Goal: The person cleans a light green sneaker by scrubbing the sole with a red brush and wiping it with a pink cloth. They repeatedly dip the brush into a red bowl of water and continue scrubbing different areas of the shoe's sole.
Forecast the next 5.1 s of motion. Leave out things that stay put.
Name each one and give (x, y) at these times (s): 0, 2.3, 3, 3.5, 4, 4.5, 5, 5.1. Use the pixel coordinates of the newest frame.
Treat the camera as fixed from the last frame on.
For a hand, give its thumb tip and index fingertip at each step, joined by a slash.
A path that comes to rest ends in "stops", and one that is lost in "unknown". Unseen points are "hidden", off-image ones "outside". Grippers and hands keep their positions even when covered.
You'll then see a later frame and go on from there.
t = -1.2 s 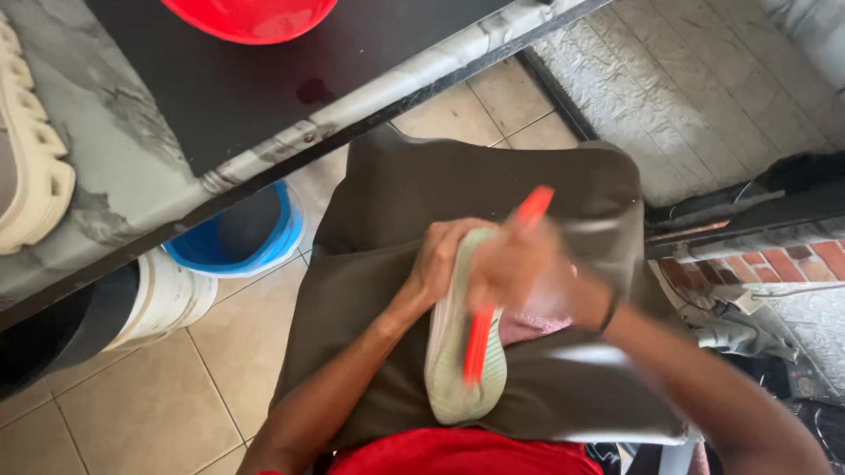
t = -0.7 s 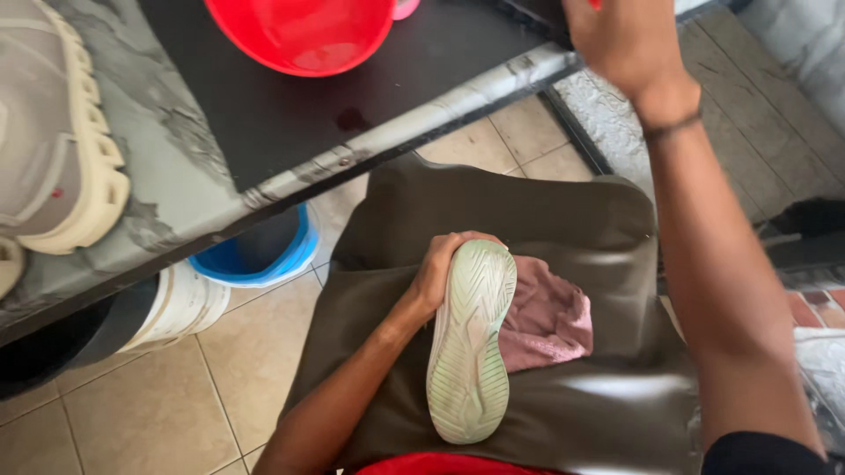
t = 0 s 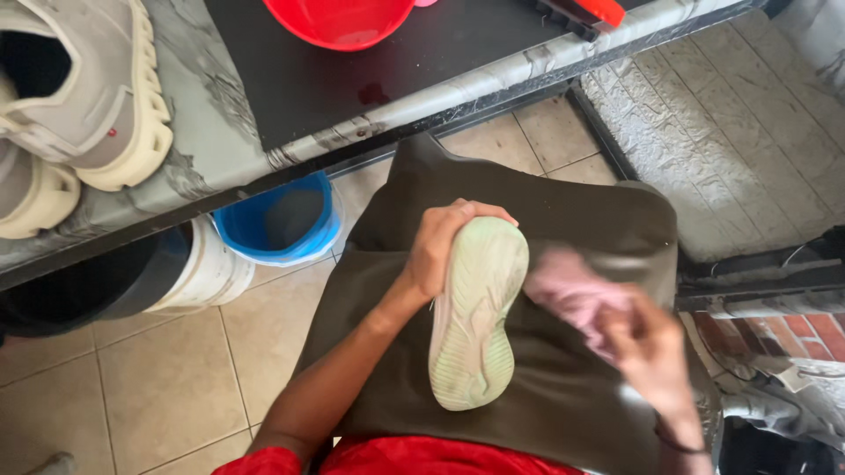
light green sneaker: (477, 313) (483, 332) (484, 315) (487, 329) (484, 219) (420, 198) (404, 206) (403, 209)
pink cloth: (581, 298) (544, 274) (489, 375) (511, 320) (553, 388) (494, 313) stops
left hand: (466, 211)/(512, 232) (503, 246)/(522, 247) (490, 243)/(514, 246) (501, 247)/(526, 250) (413, 130)/(466, 99) (272, 159)/(312, 98) (282, 171)/(333, 112) (290, 167)/(347, 110)
right hand: (607, 321)/(601, 310) (517, 361)/(496, 349) (490, 426)/(497, 417) (502, 362)/(511, 365) (574, 431)/(553, 372) (610, 299)/(601, 242) (618, 239)/(645, 143) (697, 177)/(729, 68)

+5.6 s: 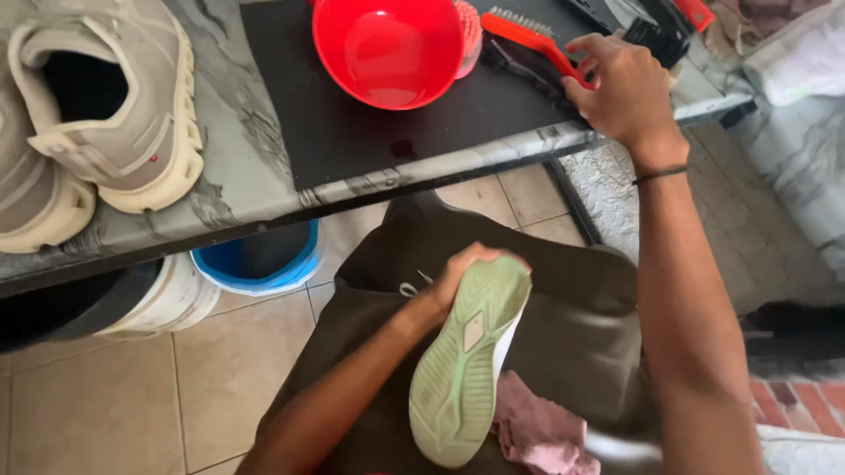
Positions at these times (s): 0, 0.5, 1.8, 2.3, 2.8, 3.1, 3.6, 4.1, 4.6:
light green sneaker: (469, 356) (456, 347) (452, 336) (453, 341) stops
red brush with white bristles: (541, 44) outside outside outside outside outside outside outside (464, 40)
left hand: (496, 261)/(529, 278) (469, 274)/(499, 288) (460, 268)/(491, 280) (464, 272)/(495, 283) stops
right hand: (575, 89)/(571, 62) outside outside outside outside outside (423, 8)/(426, 12) outside (482, 46)/(483, 41)

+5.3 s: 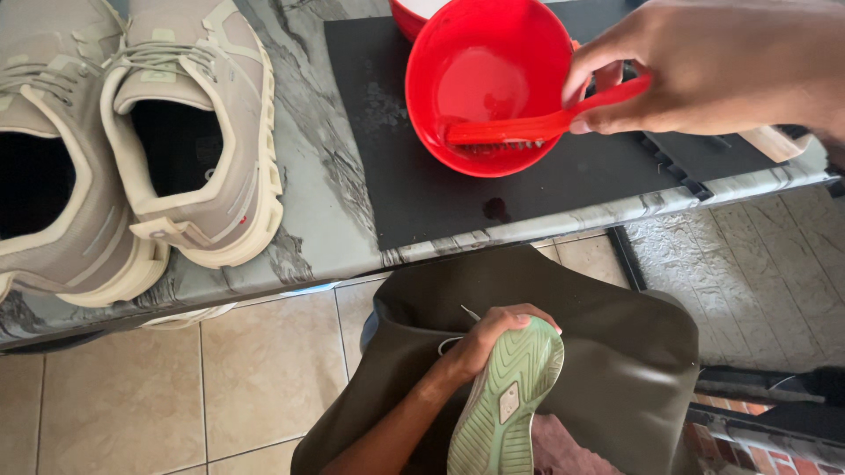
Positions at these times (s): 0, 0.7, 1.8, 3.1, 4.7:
light green sneaker: (510, 402) (504, 428) outside outside outside
red brush with white bristles: (548, 123) (671, 136) (742, 418) (668, 452) (748, 407)
left hand: (528, 326)/(559, 342) (528, 340)/(560, 349) (594, 398)/(616, 415) (592, 401)/(611, 413) (594, 399)/(620, 417)
right hand: (588, 134)/(576, 119) (710, 177)/(687, 132) (713, 399)/(715, 429) (671, 415)/(673, 448) (716, 400)/(707, 404)

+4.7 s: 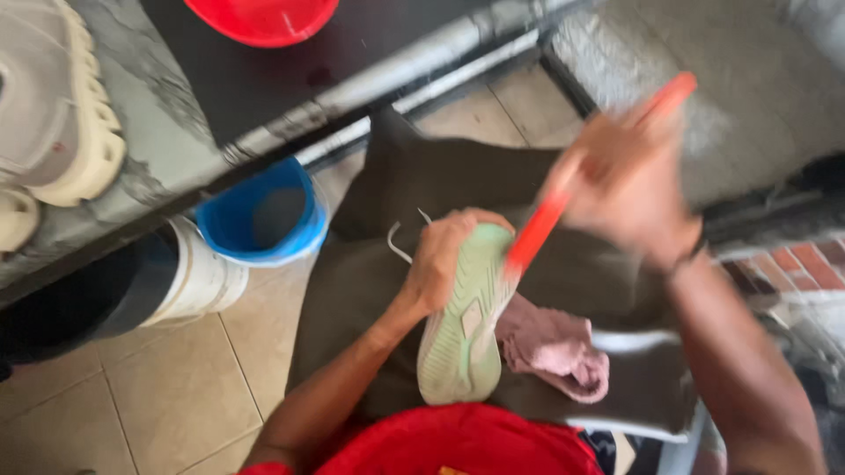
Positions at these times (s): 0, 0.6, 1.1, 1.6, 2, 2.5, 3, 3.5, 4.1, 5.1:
light green sneaker: (466, 318) (467, 332) (460, 315) (524, 259) (568, 276) (507, 217) (526, 253) (477, 253) (488, 314) (496, 312)
red brush with white bristles: (588, 178) (512, 263) (630, 161) (549, 290) (578, 276) (532, 275) (570, 243) (641, 208) (652, 226) (663, 215)
left hand: (468, 230)/(509, 243) (462, 233)/(501, 234) (475, 217)/(507, 237) (482, 217)/(533, 190) (539, 254)/(577, 228) (469, 204)/(503, 179) (494, 213)/(534, 200) (455, 144)/(499, 149) (481, 213)/(524, 226) (493, 203)/(533, 224)
right hand: (553, 181)/(561, 194) (507, 201)/(526, 211) (643, 139)/(660, 176) (563, 333)/(566, 311) (570, 325)/(569, 333) (537, 314)/(544, 298) (563, 300)/(567, 288) (652, 239)/(624, 225) (665, 241)/(634, 220) (641, 250)/(642, 235)

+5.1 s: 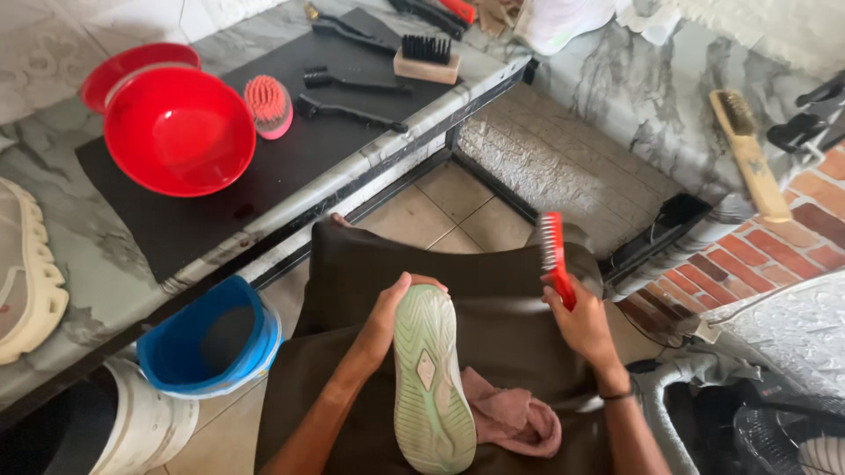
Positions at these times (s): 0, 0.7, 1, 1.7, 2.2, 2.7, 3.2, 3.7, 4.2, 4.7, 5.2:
light green sneaker: (430, 376) (405, 377) (397, 375) (421, 389) (447, 389) (436, 385) (407, 376) (414, 381) (417, 385) (391, 339) (434, 339)
red brush with white bristles: (557, 264) (537, 225) (546, 205) (537, 243) (537, 310) (548, 326) (494, 339) (501, 270) (507, 268) (534, 233) (487, 314)
left hand: (407, 281)/(447, 292) (360, 287)/(411, 297) (355, 288)/(407, 302) (382, 294)/(435, 309) (431, 298)/(473, 309) (405, 297)/(470, 310) (391, 275)/(443, 302) (397, 286)/(443, 313) (402, 286)/(449, 318) (344, 272)/(412, 267) (406, 326)/(437, 278)
right hand: (550, 296)/(548, 284) (548, 246)/(548, 239) (547, 233)/(554, 226) (555, 251)/(543, 253) (538, 264)/(560, 298) (548, 271)/(575, 311) (485, 313)/(505, 337) (480, 263)/(495, 289) (488, 278)/(502, 301) (552, 252)/(536, 269) (491, 372)/(487, 349)

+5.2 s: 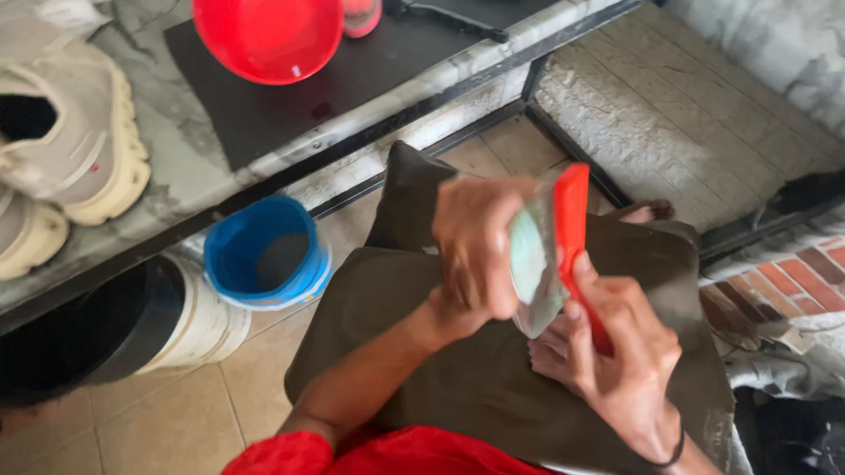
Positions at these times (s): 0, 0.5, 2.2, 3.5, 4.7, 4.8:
light green sneaker: (531, 261) (486, 235) (433, 292) (410, 278) (416, 286) (419, 289)
red brush with white bristles: (576, 257) (538, 298) hidden hidden outside outside
left hand: (505, 237)/(541, 194) (442, 194)/(486, 163) (411, 201)/(452, 226) (387, 198)/(434, 222) stops
right hand: (570, 322)/(568, 296) (548, 339)/(548, 310) outside unknown

